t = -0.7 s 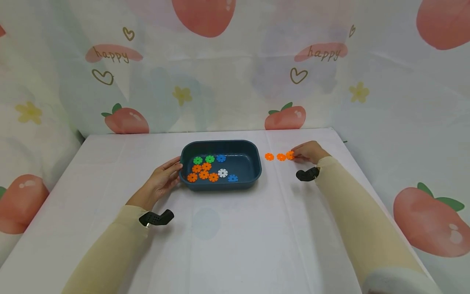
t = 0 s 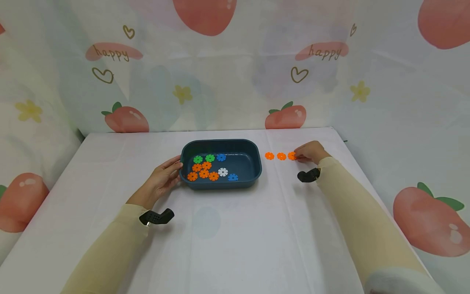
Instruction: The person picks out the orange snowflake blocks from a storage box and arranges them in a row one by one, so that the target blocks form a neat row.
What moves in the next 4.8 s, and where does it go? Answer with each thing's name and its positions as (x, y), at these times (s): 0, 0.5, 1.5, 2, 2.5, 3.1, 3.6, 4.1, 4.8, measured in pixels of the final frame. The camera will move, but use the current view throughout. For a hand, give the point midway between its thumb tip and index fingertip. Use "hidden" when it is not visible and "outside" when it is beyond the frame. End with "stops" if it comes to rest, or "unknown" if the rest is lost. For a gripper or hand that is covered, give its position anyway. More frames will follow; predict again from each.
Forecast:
right hand: (303, 153) (292, 146) (236, 154) (223, 166) (222, 170) stops

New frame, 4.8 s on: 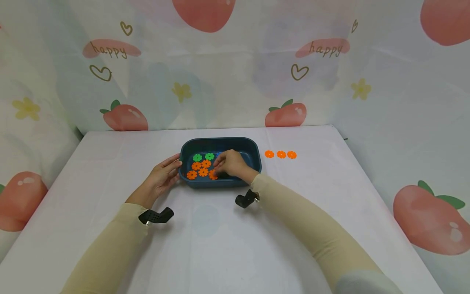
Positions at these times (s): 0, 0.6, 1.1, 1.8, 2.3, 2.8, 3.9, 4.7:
orange snowflake block: (214, 174) (222, 169) (227, 164) (235, 159) (242, 156) (254, 154) (293, 147) (302, 153)
right hand: (223, 170) (231, 163) (237, 158) (245, 156) (253, 153) (265, 151) (304, 144) (314, 150)

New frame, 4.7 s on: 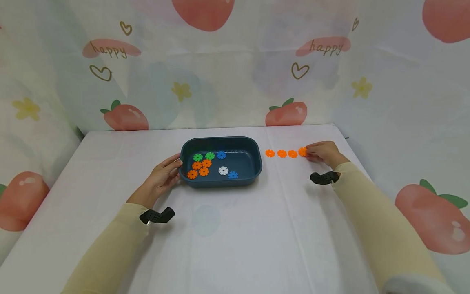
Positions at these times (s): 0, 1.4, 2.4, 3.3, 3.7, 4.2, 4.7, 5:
right hand: (314, 149) (278, 136) (235, 144) (217, 158) stops

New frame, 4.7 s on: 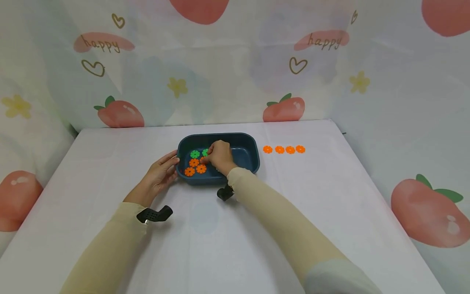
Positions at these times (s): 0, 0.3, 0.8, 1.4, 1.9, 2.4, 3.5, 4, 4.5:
orange snowflake block: (203, 160) (204, 160) (207, 161) (208, 161) (213, 160) (221, 158) (239, 154) (251, 152) (263, 153)
right hand: (212, 158) (213, 158) (215, 159) (216, 159) (222, 157) (230, 155) (250, 151) (262, 149) (273, 150)

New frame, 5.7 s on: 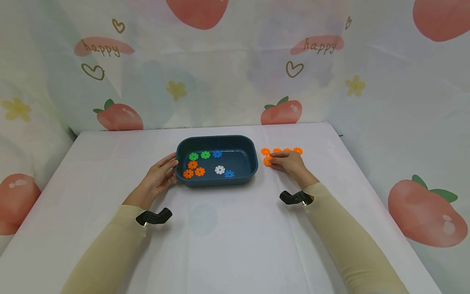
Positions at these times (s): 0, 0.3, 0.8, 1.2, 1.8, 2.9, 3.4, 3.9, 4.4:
right hand: (278, 157) (277, 158) (277, 158) (267, 151) (258, 150) (213, 165) (207, 167) stops

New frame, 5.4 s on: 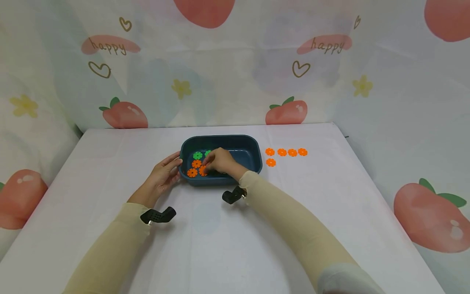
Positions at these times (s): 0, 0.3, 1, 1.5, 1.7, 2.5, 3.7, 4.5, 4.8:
orange snowflake block: (203, 171) (207, 169) (223, 164) (228, 159) (229, 157) (241, 153) (274, 155) (283, 162) (283, 163)
right hand: (212, 168) (216, 165) (231, 159) (237, 155) (239, 154) (250, 150) (284, 152) (292, 158) (292, 160)

